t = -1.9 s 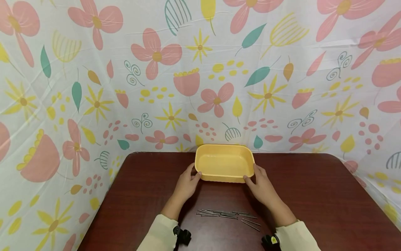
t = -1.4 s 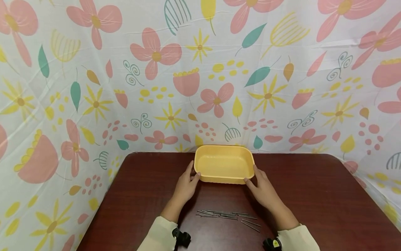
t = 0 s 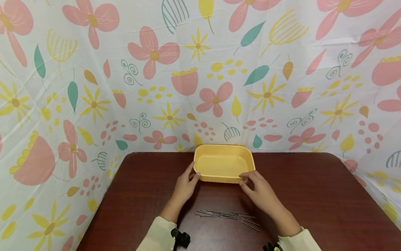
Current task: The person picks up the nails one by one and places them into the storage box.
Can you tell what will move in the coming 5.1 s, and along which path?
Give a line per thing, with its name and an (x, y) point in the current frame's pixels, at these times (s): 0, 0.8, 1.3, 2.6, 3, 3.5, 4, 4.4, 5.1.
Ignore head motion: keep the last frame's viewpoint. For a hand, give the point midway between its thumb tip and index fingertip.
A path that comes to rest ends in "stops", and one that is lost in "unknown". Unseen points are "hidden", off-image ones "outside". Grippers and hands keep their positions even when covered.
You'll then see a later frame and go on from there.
metal nail: hidden hidden hidden hidden (230, 209) (232, 204) (231, 194) (235, 180) (238, 168)
right hand: (246, 180) (235, 205) (234, 215) (235, 213) (236, 211) (235, 207) (236, 196) (240, 181) (246, 170)

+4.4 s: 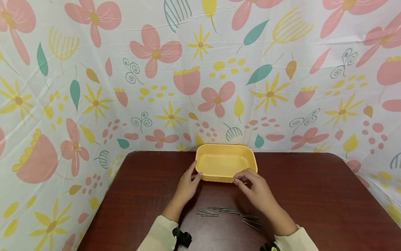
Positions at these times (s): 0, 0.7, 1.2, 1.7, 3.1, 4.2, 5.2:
metal nail: (237, 180) (240, 168) stops
right hand: (241, 181) (247, 170) (247, 168) (247, 171) (245, 209) (249, 217) (250, 215)

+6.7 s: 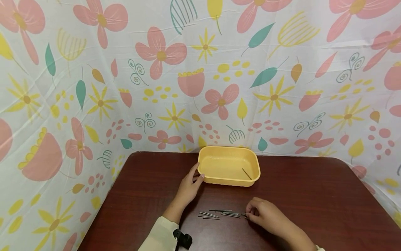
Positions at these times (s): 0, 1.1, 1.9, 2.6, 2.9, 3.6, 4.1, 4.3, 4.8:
metal nail: (247, 214) (246, 184) (245, 172) (244, 167) (242, 168) (238, 173) stops
right hand: (253, 214) (250, 188) (253, 172) (252, 167) (251, 165) (249, 168) (249, 182) (249, 190) (250, 206)

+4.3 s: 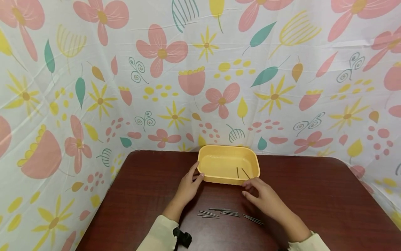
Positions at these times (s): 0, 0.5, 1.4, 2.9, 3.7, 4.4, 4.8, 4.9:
metal nail: hidden hidden (248, 218) (248, 216) (249, 208) (248, 185) (249, 177) (248, 175)
right hand: (249, 189) (250, 205) (254, 221) (254, 217) (255, 209) (253, 187) (253, 177) (254, 176)

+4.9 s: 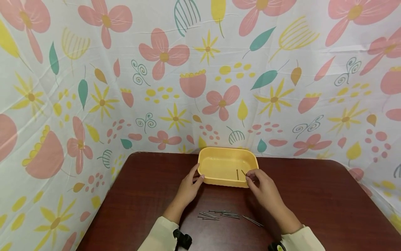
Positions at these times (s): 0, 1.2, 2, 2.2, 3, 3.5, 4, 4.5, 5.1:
metal nail: (248, 176) (246, 168) hidden hidden hidden hidden hidden hidden hidden
right hand: (253, 178) (253, 165) (249, 168) (249, 171) (249, 189) (250, 205) (254, 221) stops

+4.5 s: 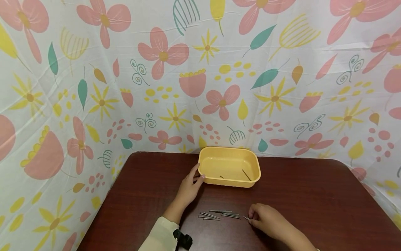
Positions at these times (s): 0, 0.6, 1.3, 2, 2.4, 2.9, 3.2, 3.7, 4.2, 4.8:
metal nail: (249, 219) (248, 218) (249, 216) (251, 212) (253, 207) (251, 193) (252, 185) (248, 178) (249, 171) (248, 169)
right hand: (257, 221) (257, 220) (257, 218) (258, 214) (258, 209) (257, 195) (257, 186) (257, 175) (258, 169) (256, 167)

